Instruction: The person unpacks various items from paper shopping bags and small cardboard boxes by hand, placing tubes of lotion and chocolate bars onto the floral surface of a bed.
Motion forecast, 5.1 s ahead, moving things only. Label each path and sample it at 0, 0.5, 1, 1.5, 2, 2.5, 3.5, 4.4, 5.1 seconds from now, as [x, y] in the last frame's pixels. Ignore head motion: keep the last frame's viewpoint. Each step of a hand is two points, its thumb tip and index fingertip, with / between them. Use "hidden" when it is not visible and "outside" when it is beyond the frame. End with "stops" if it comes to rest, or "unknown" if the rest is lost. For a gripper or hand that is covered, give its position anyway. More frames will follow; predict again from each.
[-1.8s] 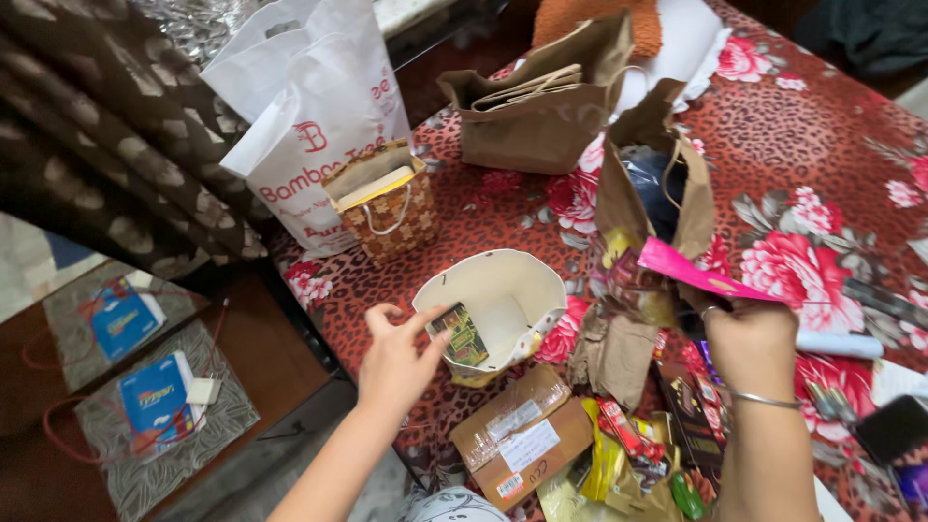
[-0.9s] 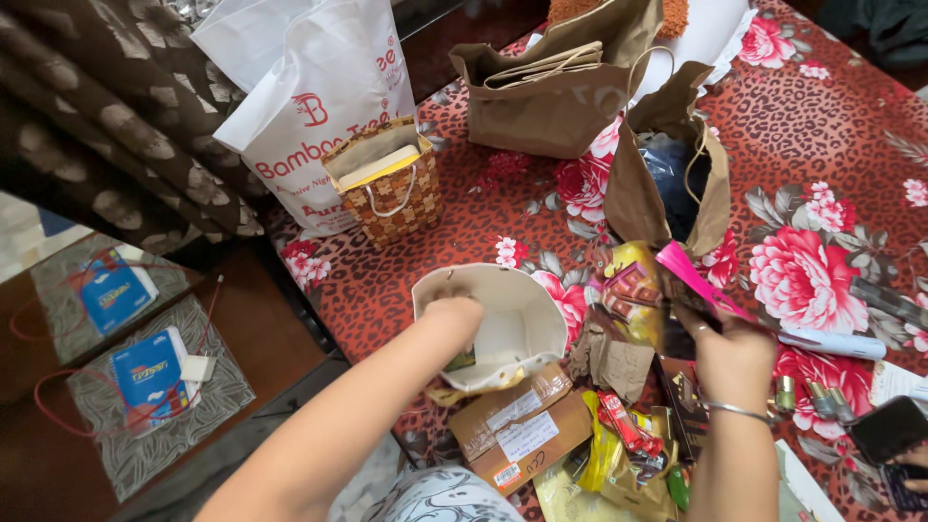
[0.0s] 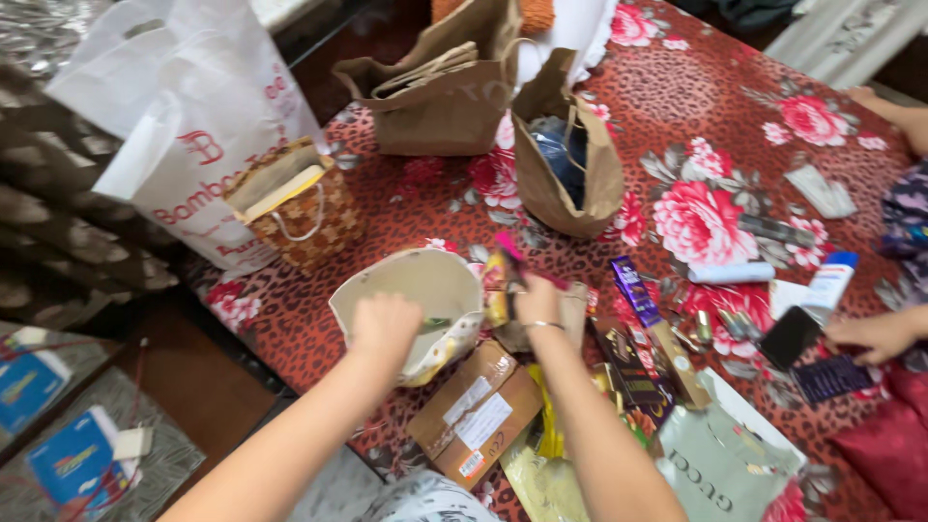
white polka-dot gift bag: [413, 310] [414, 328] [402, 337] [404, 340] [402, 330] [382, 350] [393, 329] [405, 332] [404, 330]
small flat green and yellow box: [432, 323] [405, 348] [387, 359] [382, 361] hidden hidden hidden [678, 456] [649, 481]
pink-topped snack pouch: [505, 278] [467, 277] stops
long gold chocolate box: [679, 364] [679, 364] [679, 362] [676, 325] [369, 357] [359, 346] [376, 352] [384, 369] [384, 369]
large dark brown chocolate bar: [632, 370] [632, 370] [632, 370] [632, 370] [632, 370] [632, 370] [632, 370] [632, 370] [620, 351]
left hand: [399, 321]/[402, 325] [383, 336]/[385, 337] [372, 340]/[373, 341] [375, 325]/[382, 321] [341, 355]/[347, 310] [368, 379]/[356, 323] [371, 361]/[352, 345] [372, 358]/[373, 353] [349, 350]/[360, 320]
right hand: [514, 285]/[519, 277] [535, 350]/[558, 330] [672, 398]/[700, 382] [719, 364]/[727, 348] [421, 354]/[415, 332] [396, 341]/[402, 315] [367, 338]/[370, 325] [684, 455]/[686, 462] [623, 375]/[639, 368]

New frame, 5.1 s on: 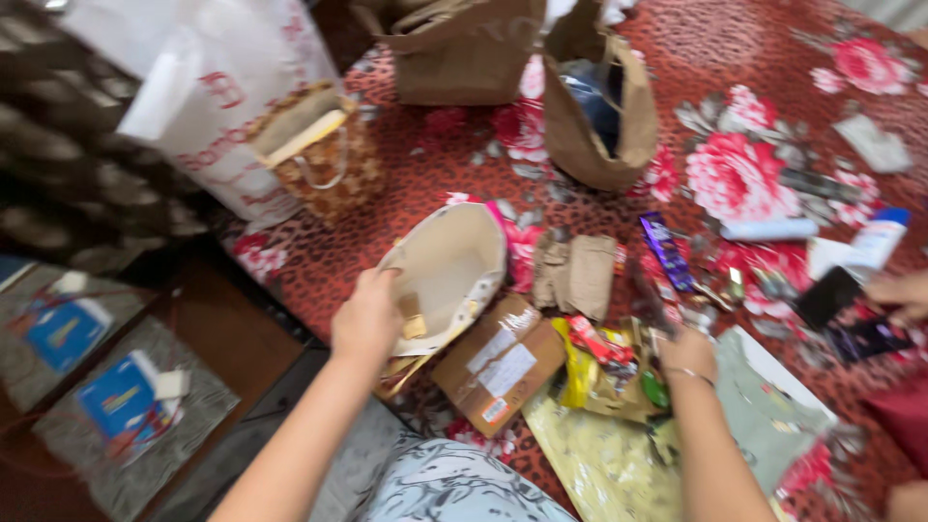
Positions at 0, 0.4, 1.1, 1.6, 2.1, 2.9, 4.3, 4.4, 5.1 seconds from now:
white polka-dot gift bag: [439, 283] [433, 296] [431, 289] [441, 307] [432, 286] [418, 294] [429, 282] [430, 278] [424, 276]
large dark brown chocolate bar: [652, 312] [566, 276] hidden hidden [427, 313] stops
wide gold chocolate box: [635, 339] [635, 339] [635, 339] [637, 335] [639, 331] [445, 285] stops
gold Kisses chocolate pouch: [619, 390] [619, 390] [619, 390] [619, 390] [619, 390] [619, 390] [603, 385] [601, 392] [618, 441]
left hand: [385, 302]/[395, 273] [382, 301]/[392, 278] [417, 379]/[423, 296] [426, 369]/[459, 318] [417, 348]/[449, 311] [414, 352]/[436, 327] [394, 295]/[374, 258] [397, 293]/[372, 252] [389, 297]/[371, 251]
right hand: [655, 335]/[671, 328] [621, 319]/[609, 287] [470, 323]/[464, 307] [616, 290]/[607, 281] [618, 341]/[668, 335] [449, 273]/[495, 247] [582, 386]/[623, 367] [584, 393]/[619, 367] [600, 368]/[633, 345]

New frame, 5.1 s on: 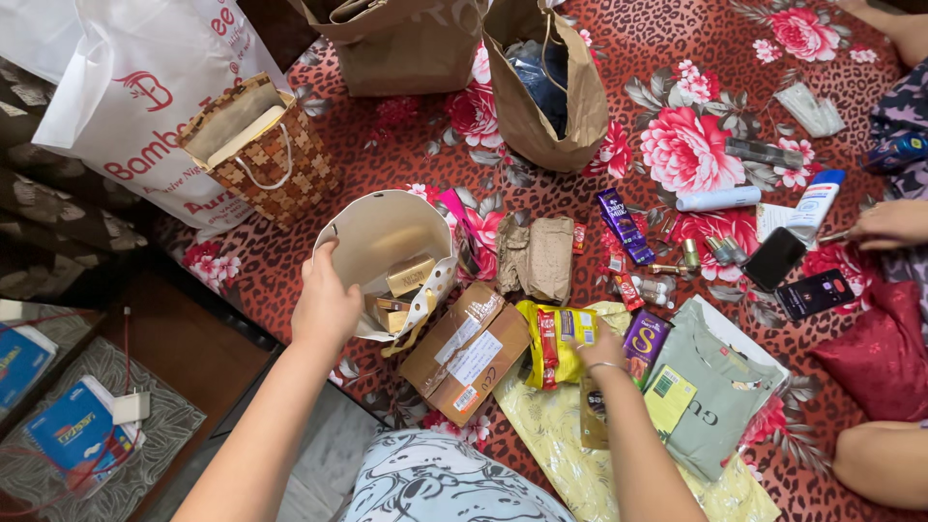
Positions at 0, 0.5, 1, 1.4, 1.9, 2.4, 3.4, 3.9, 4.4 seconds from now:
gold Kisses chocolate pouch: [596, 412] [602, 416] [486, 254] [382, 266] [379, 270] stops
purple and green Silk chocolate bar: [642, 348] [642, 348] [642, 348] [642, 348] [642, 348] [643, 345] [505, 240] [389, 260] [395, 269]
left hand: [353, 288]/[331, 242] [352, 285]/[333, 239] [339, 287]/[325, 241] [324, 284]/[326, 245] [320, 289]/[323, 250] [335, 288]/[335, 246] [331, 290]/[325, 247] [324, 292]/[321, 248] [332, 285]/[329, 241]
right hand: [575, 342]/[605, 317] [603, 422]/[623, 425] [492, 282]/[505, 249] [383, 241]/[386, 232] [475, 262]/[472, 250] [615, 362]/[662, 362] [474, 255]/[485, 215] [400, 250]/[389, 246] [555, 288]/[552, 273]

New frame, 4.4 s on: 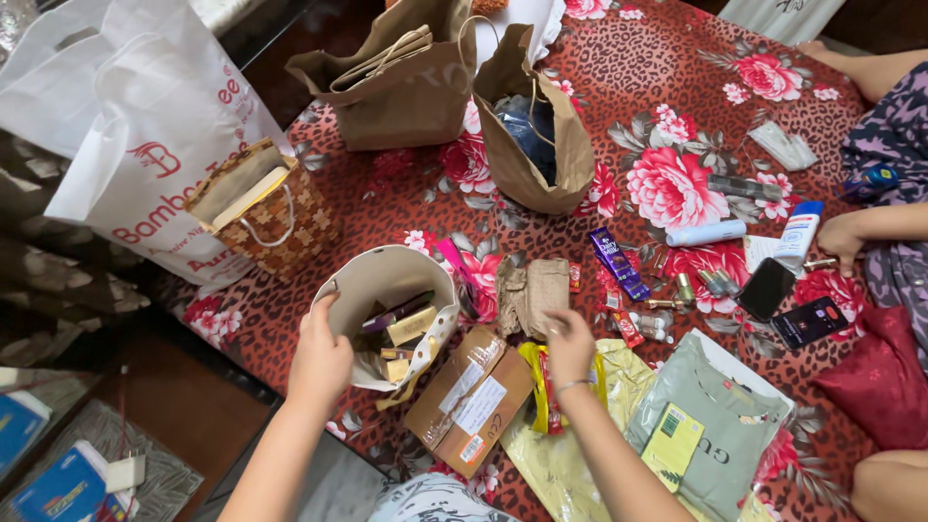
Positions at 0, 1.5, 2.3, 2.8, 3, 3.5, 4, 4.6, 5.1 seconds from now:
small brown cardboard box: [468, 400] [468, 400] [469, 398] [463, 408] [471, 418] [474, 420] [482, 410] [472, 419] [465, 418]
crumpled red foil wrapper: hidden hidden hidden [457, 426] [457, 426] [457, 426] [457, 426] [435, 423] [515, 395]
bunch of small red KitKat packs: [619, 313] [595, 275] [597, 294] stops
left hand: [336, 338]/[332, 295] [341, 326]/[337, 284] [331, 330]/[334, 309] [431, 439]/[453, 410] [434, 427]/[451, 403] [441, 417]/[418, 392] [433, 413]/[422, 391] [406, 437]/[417, 385] [406, 438]/[416, 386]
right hand: [553, 327]/[549, 313] [574, 291]/[576, 273] [514, 411]/[481, 367] [501, 445]/[495, 437] [504, 475]/[495, 448] [480, 409]/[491, 365] [519, 359]/[531, 358] [443, 436]/[447, 405] [506, 404]/[500, 385]

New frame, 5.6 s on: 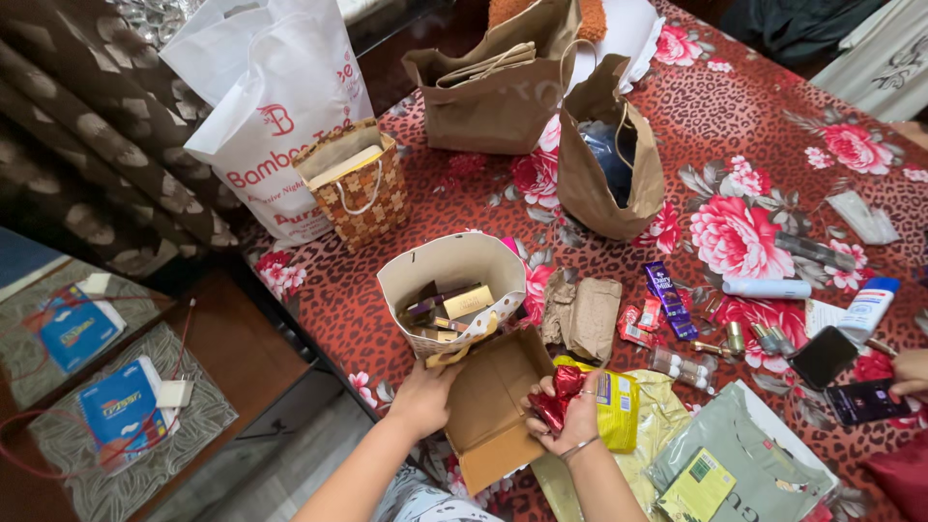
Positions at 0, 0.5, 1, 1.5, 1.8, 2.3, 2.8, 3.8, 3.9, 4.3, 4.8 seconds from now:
small brown cardboard box: [497, 403] [498, 405] [496, 395] [502, 404] [503, 406] [516, 395] [519, 392] [497, 394] stops
crumpled red foil wrapper: [557, 397] [539, 418] [541, 408] [496, 395] [482, 389] [456, 377] [442, 371] [430, 370] [429, 370] hidden hidden
long red KitKat bar: [583, 390] [583, 390] [583, 390] [583, 390] [583, 390] [586, 397] [587, 423] [519, 353] [522, 366] [525, 374] [525, 374]
yellow snack pouch: [612, 406] [612, 406] [612, 406] [612, 406] [612, 406] [612, 406] [612, 406] [612, 406] [612, 406] [593, 407] [651, 408]
left hand: [442, 404]/[460, 362] [442, 404]/[458, 362] [459, 392]/[457, 368] [491, 413]/[496, 364] [469, 399]/[484, 389] [455, 406]/[468, 389] [437, 404]/[464, 371] [423, 407]/[449, 367] [423, 406]/[453, 365] stops
right hand: [589, 368]/[556, 395] [543, 390]/[547, 394] [547, 360]/[552, 393] [503, 379]/[490, 373] [523, 385]/[532, 367] [583, 396]/[606, 375] [592, 419]/[613, 424] [521, 377]/[536, 349] [539, 362]/[539, 349] [599, 420]/[608, 354] [661, 408]/[668, 400]

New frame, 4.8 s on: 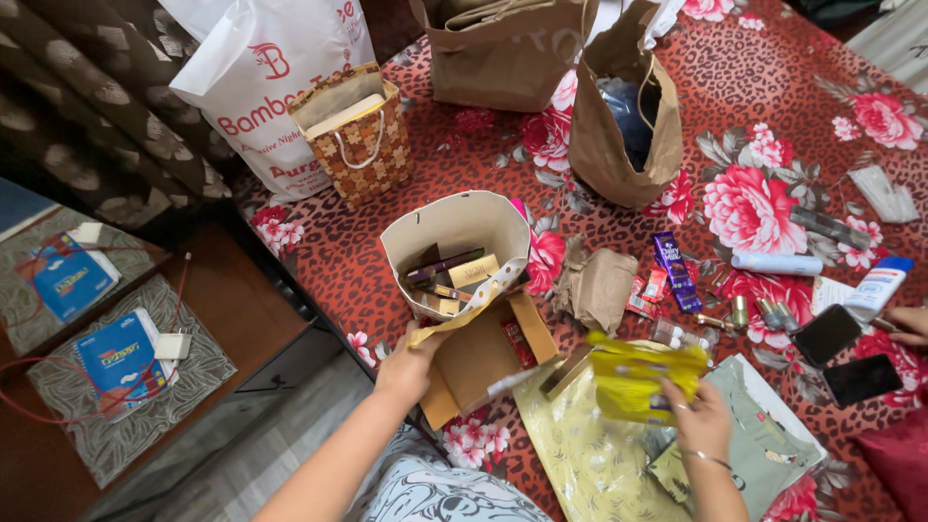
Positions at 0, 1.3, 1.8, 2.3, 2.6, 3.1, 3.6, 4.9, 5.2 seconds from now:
small brown cardboard box: [486, 355] [497, 364] [498, 363] [508, 352] [507, 354] [503, 360] [497, 362] [520, 374] [537, 407]
yellow snack pouch: [644, 380] [458, 359] [496, 358] stops
bunch of small red KitKat packs: [647, 294] [647, 294] [647, 294] [658, 275] [651, 275] [549, 324] [527, 332] [512, 314] hidden
crumpled brown packing paper: [596, 284] [596, 284] [596, 284] [596, 284] [596, 284] [596, 284] [596, 284] [622, 302] [614, 308]
left hand: [416, 370]/[450, 328] [420, 371]/[437, 340] [437, 372]/[459, 350] [447, 363]/[457, 347] [446, 364]/[454, 341] [449, 364]/[447, 341] [431, 363]/[434, 331] [578, 358]/[551, 321] [575, 317]/[567, 298]
right hand: [654, 380]/[662, 374] [468, 389]/[479, 340] [533, 342]/[520, 338] [621, 311]/[641, 269] [639, 274]/[652, 279] [541, 347]/[532, 340] [521, 338]/[536, 325] [616, 331]/[668, 317] [630, 339]/[645, 310]

